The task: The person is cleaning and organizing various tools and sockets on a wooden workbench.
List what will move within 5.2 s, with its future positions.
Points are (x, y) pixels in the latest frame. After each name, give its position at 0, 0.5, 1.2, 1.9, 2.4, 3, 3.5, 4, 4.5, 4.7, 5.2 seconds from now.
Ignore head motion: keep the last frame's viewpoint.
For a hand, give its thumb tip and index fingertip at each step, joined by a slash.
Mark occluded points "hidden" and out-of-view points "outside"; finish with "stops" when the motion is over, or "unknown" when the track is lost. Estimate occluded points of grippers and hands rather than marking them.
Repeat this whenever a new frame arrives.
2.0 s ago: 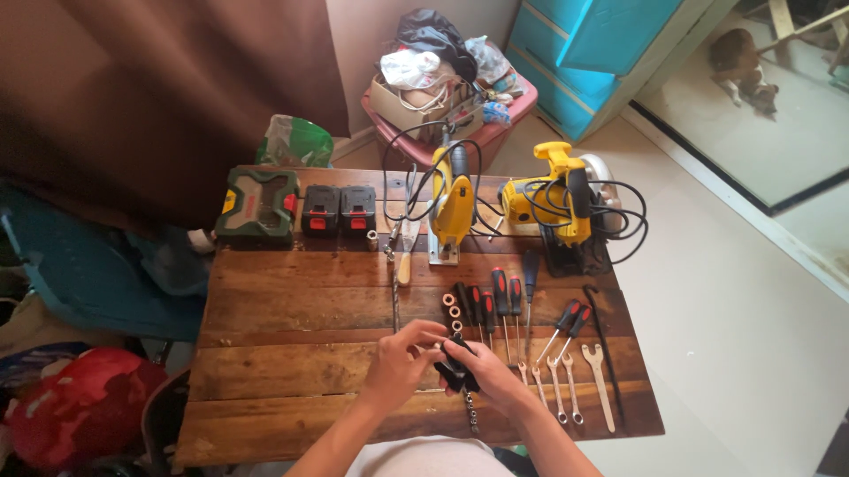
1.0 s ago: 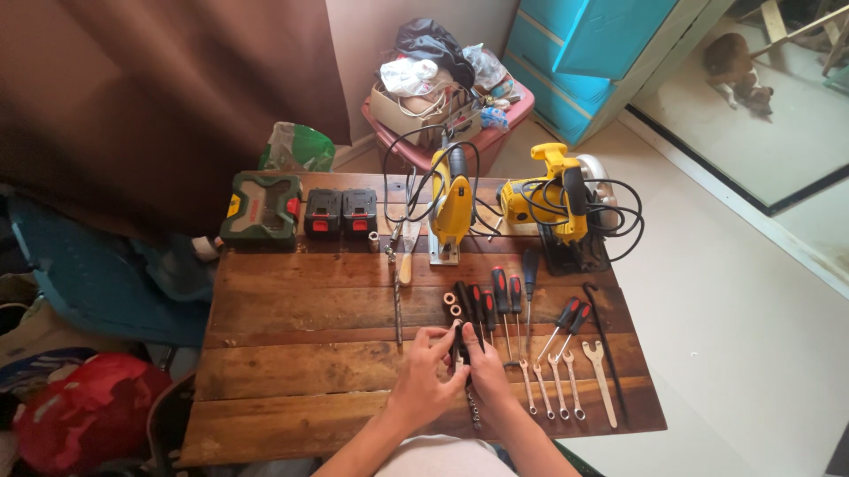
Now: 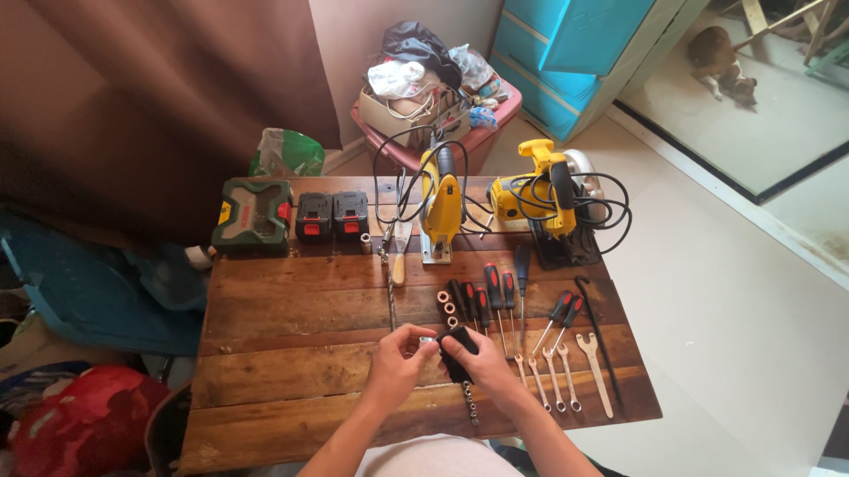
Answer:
black cloth: (458, 352) (457, 369) (456, 366) (462, 363) (460, 367) (463, 370) (462, 363) stops
deep chrome socket: (430, 343) (442, 356) (441, 351) (440, 369) (439, 376) (438, 377) (440, 374) (441, 376) (435, 380) (437, 379) (436, 369)
left hand: (435, 345)/(433, 338) (436, 341)/(440, 341) (441, 355)/(444, 331) (447, 376)/(446, 345) (442, 393)/(438, 363) (444, 389)/(441, 354) (443, 380)/(444, 349) (447, 390)/(444, 353) (445, 391)/(438, 353) (441, 389)/(440, 357) (440, 375)/(444, 353)
right hand: (448, 339)/(441, 344) (454, 340)/(440, 355) (449, 346)/(443, 358) (449, 351)/(451, 356) (439, 363)/(449, 369) (448, 352)/(453, 371) (444, 366)/(449, 364) (442, 361)/(447, 366) (439, 363)/(445, 367) (441, 364)/(445, 366) (442, 358)/(446, 358)

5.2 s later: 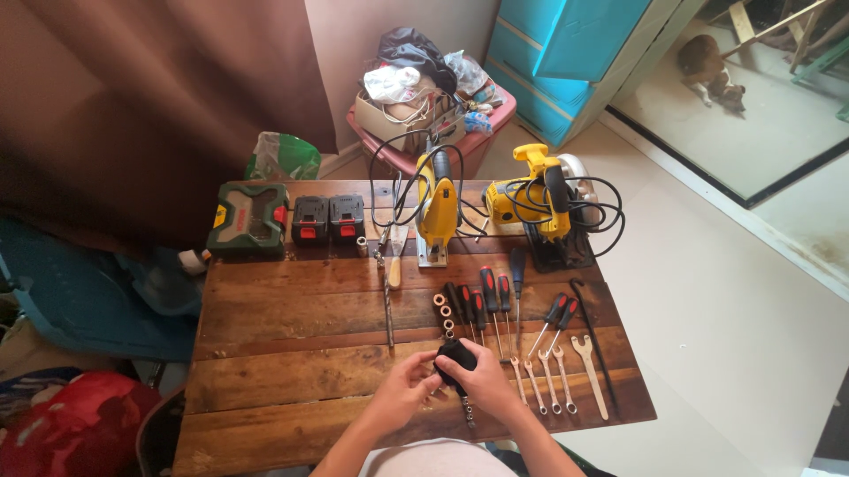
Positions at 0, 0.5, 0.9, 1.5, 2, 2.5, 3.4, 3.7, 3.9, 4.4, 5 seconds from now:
black cloth: (455, 362) (446, 370) (442, 378) (444, 378) (456, 367) (453, 369) (461, 358) (460, 355) (460, 356) (444, 359) (431, 355)
deep chrome socket: (434, 372) (415, 354) (423, 352) (416, 356) (420, 363) (410, 309) (432, 275) (438, 278) (439, 280) (441, 288) (441, 288)
left hand: (438, 378)/(442, 356) (423, 357)/(424, 357) (421, 352)/(440, 349) (426, 362)/(425, 352) (415, 360)/(416, 356) (411, 310)/(402, 300) (432, 282)/(433, 268) (433, 285)/(440, 274) (433, 288)/(440, 274) (397, 286)/(395, 283) (363, 258)/(368, 235)
right hand: (440, 361)/(444, 361) (434, 369)/(432, 366) (432, 371)/(427, 374) (428, 381)/(427, 371) (443, 362)/(443, 360) (441, 361)/(440, 359) (451, 349)/(451, 349) (449, 347)/(449, 347) (448, 347)/(447, 347) (432, 354)/(432, 353) (418, 349)/(417, 348)

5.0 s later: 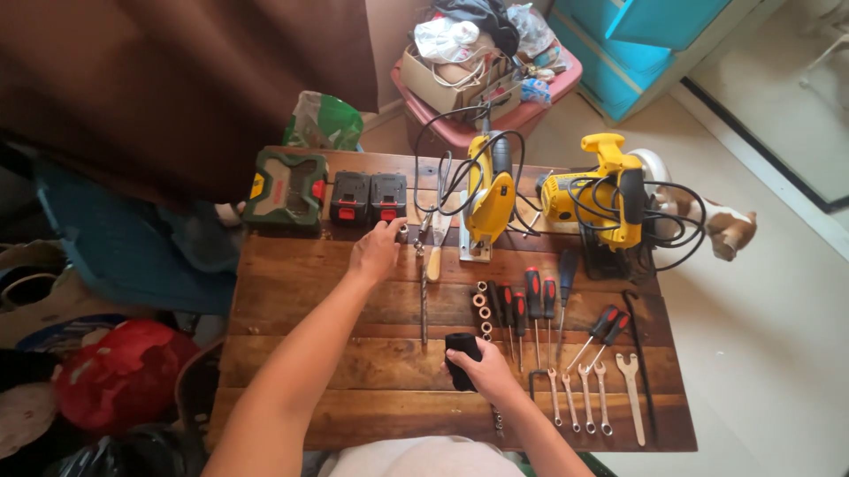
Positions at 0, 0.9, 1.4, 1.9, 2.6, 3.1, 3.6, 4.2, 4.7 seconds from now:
black cloth: (463, 359) (465, 363) (466, 362) (489, 378) (465, 368) (490, 362) (483, 365) stops
deep chrome socket: (402, 228) (377, 255) (426, 350) (473, 346) (452, 345) (467, 374) (466, 359) (459, 356) (455, 357)
left hand: (396, 245)/(403, 221) (377, 259)/(376, 250) (415, 345)/(419, 342) (476, 354)/(481, 335) (448, 352)/(449, 342) (476, 386)/(478, 362) (469, 375)/(466, 355) (465, 375)/(460, 354) (458, 374)/(453, 357)
right hand: (450, 352)/(449, 349) (452, 355)/(453, 354) (462, 351)/(461, 344) (478, 375)/(476, 360) (467, 359)/(455, 348) (485, 348)/(477, 350) (486, 344)/(473, 344) (478, 350)/(474, 350) (471, 352)/(469, 349)

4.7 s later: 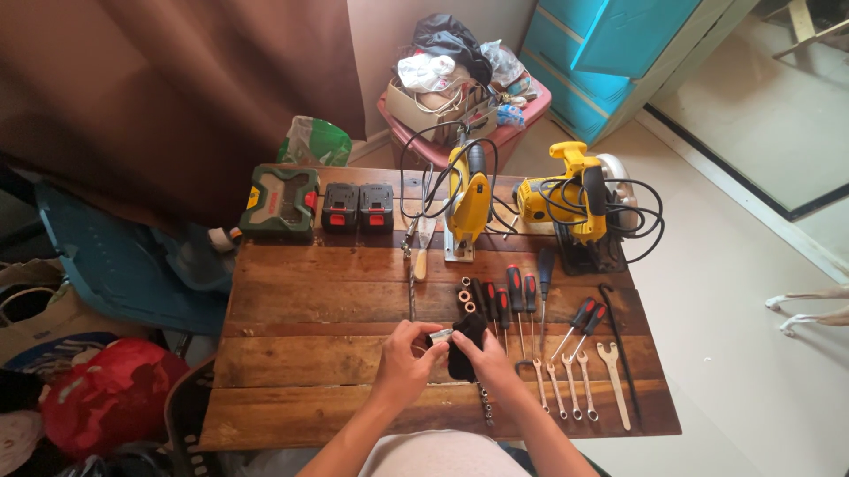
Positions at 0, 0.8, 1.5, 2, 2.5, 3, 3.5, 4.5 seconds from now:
black cloth: (467, 344) (458, 359) (453, 350) (457, 351) (455, 355) (467, 347) (477, 355) (473, 353)
deep chrome socket: (442, 335) (444, 332) (437, 333) (438, 324) (446, 334) (454, 345) stops
left hand: (444, 346)/(439, 331) (444, 329)/(446, 320) (429, 323)/(434, 310) (432, 327)/(437, 316) (438, 331)/(451, 320) (448, 337)/(449, 336) (464, 358)/(459, 340) (459, 344)/(454, 350)
right hand: (458, 333)/(457, 334) (452, 344)/(442, 345) (455, 339)/(445, 331) (446, 350)/(446, 338) (450, 342)/(446, 338) (467, 328)/(463, 332) (470, 322)/(466, 338) (466, 324)/(462, 344)

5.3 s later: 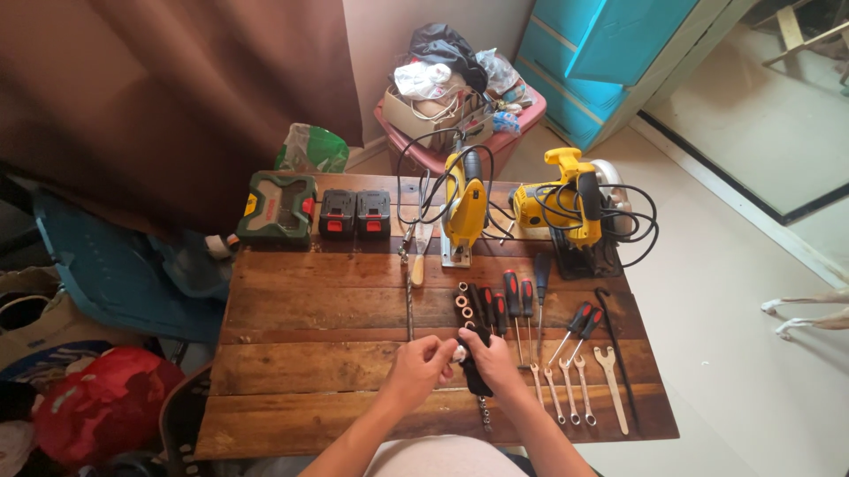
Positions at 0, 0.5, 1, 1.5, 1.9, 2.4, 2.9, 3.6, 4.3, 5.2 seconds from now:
black cloth: (476, 360) (472, 364) (472, 365) (471, 367) (472, 366) (471, 364) (464, 371) (461, 369) (468, 363) (485, 349)
deep chrome socket: (458, 354) (458, 352) (454, 351) (454, 354) (452, 354) (454, 350) (449, 354) (448, 355) (447, 357) (435, 340)
left hand: (455, 345)/(451, 359) (457, 353)/(448, 350) (454, 356)/(446, 356) (455, 357)/(442, 355) (453, 358)/(443, 358) (454, 354)/(445, 353) (443, 334)/(446, 334) (446, 346)/(453, 325) (452, 369)/(458, 332) (435, 347)/(435, 346)
right hand: (464, 331)/(462, 348) (463, 332)/(461, 351) (462, 332)/(460, 352) (462, 333)/(459, 353) (462, 334)/(459, 352) (463, 330)/(459, 351) (459, 334)/(451, 353) (459, 334)/(452, 354) (460, 332)/(457, 342) (475, 331)/(476, 337)

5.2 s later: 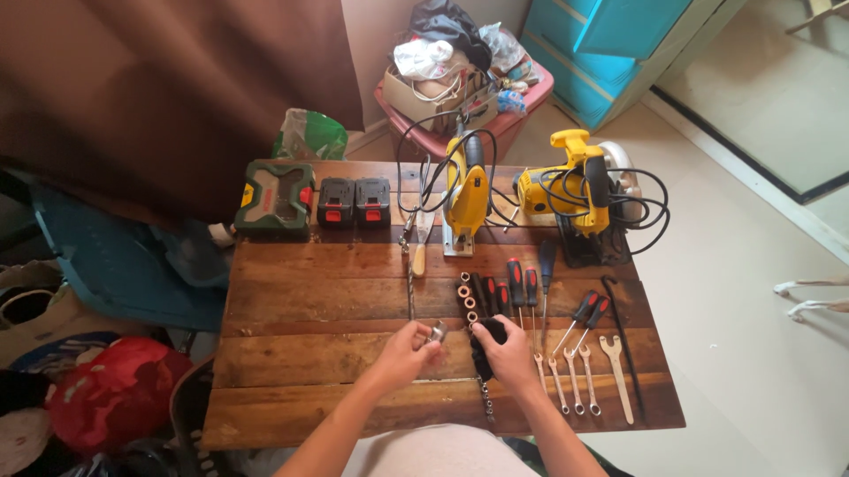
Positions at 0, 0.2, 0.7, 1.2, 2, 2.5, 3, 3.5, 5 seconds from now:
black cloth: (487, 344) (484, 346) (481, 348) (481, 338) (477, 337) (455, 328) (474, 337) (470, 344) (464, 347)
deep chrome socket: (435, 335) (437, 316) (439, 264) (449, 261) (459, 266) stops
small metal socket adapter: (405, 242) (405, 242) (405, 242) (405, 242) (405, 242) (405, 242) (398, 244) (386, 269) hidden
left hand: (436, 342)/(436, 339) (439, 324)/(436, 314) (444, 271)/(432, 259) (450, 269)/(446, 253) (446, 267)/(453, 251) (392, 257)/(383, 256) (404, 251)/(394, 247) (398, 274)/(393, 277) (452, 361)/(445, 354)
right hand: (476, 326)/(478, 332) (473, 326)/(476, 334) (470, 327)/(474, 338) (470, 319)/(472, 330) (466, 318)/(469, 328) (442, 312)/(447, 321) (463, 318)/(466, 327) (459, 324)/(462, 333) (453, 353)/(452, 333)

